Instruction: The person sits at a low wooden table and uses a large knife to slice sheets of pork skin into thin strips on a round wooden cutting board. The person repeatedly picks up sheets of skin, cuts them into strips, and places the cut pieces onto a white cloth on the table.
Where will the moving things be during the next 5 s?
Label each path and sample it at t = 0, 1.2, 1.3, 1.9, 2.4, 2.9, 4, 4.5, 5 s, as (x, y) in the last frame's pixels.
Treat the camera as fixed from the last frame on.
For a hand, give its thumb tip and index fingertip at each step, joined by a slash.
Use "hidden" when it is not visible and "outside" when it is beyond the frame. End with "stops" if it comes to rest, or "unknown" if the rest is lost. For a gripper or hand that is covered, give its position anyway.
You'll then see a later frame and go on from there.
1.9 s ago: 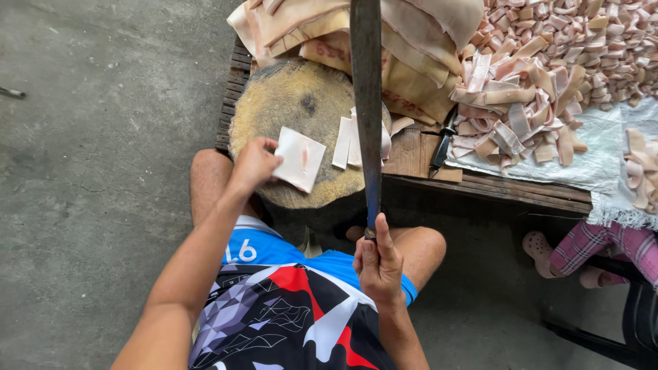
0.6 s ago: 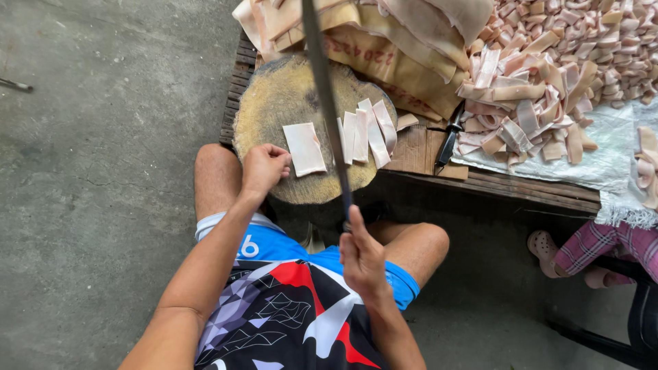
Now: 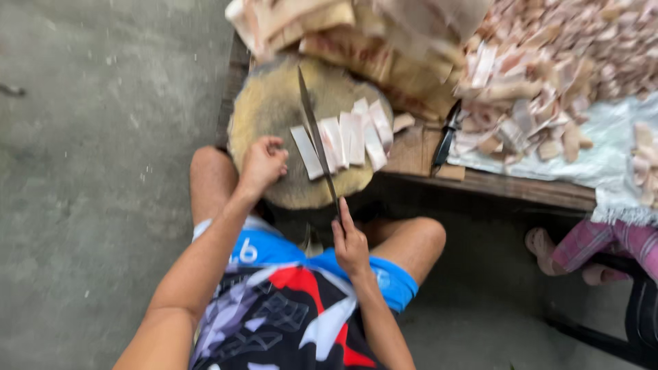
large machete-like knife: (323, 159) (364, 176) (359, 175) (353, 170) (342, 179) (346, 184) (318, 169) (316, 173) (442, 186)
small square piece of pork skin: (306, 152) (334, 169) (334, 177) (318, 158) (308, 153) (307, 153) (289, 143) (278, 139) hidden
handful of pork skin strips: (360, 137) (360, 137) (360, 137) (360, 137) (360, 137) (360, 137) (360, 137) (360, 137) (364, 151)
left hand: (288, 157)/(285, 146) (333, 160)/(321, 142) (331, 170)/(322, 157) (311, 148)/(316, 143) (300, 144)/(289, 122) (300, 143)/(302, 140) (284, 142)/(279, 139) (277, 135)/(269, 134) (371, 160)/(365, 129)
right hand: (337, 228)/(346, 203) (361, 230)/(353, 231) (357, 230)/(349, 230) (342, 225)/(343, 231) (352, 231)/(335, 243) (357, 227)/(337, 224) (333, 248)/(338, 220) (334, 245)/(337, 219) (428, 245)/(440, 223)

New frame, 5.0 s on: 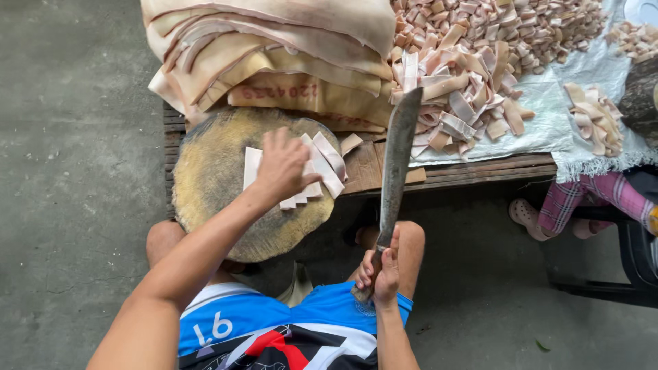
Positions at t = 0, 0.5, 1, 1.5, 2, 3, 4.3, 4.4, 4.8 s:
large machete-like knife: (392, 190) (389, 187) (374, 184) (408, 179) (474, 178) (435, 169) (414, 166) (418, 170) (426, 168)
handful of pork skin strips: (311, 173) (283, 179) (260, 190) (300, 162) (449, 88) hidden hidden hidden hidden
long pale sheet of pork skin: (283, 14) (283, 14) (283, 14) (283, 14) (283, 14) outside outside outside outside
left hand: (320, 181)/(306, 153) (261, 217)/(324, 174) (243, 192)/(278, 181) (307, 167)/(309, 151) (437, 100)/(437, 96) (374, 35)/(386, 6) (402, 33)/(398, 18) (397, 16)/(391, 5) outside
right hand: (391, 250)/(399, 226) (389, 240)/(393, 218) (378, 240)/(382, 218) (406, 241)/(410, 219) (449, 238)/(460, 219) (427, 231)/(433, 211) (410, 219)/(415, 201) (414, 218)/(417, 201) (422, 220)/(423, 201)

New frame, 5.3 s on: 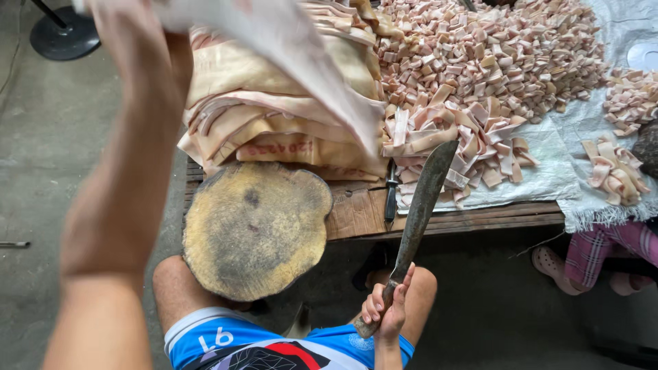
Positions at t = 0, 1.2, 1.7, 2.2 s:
large machete-like knife: (414, 231) (446, 226) (299, 238) (275, 225)
long pale sheet of pork skin: hidden (253, 230) (244, 235) (231, 235)
right hand: (404, 286)/(411, 261) (367, 341)/(347, 308) (319, 296)/(321, 270) (291, 287)/(293, 260)

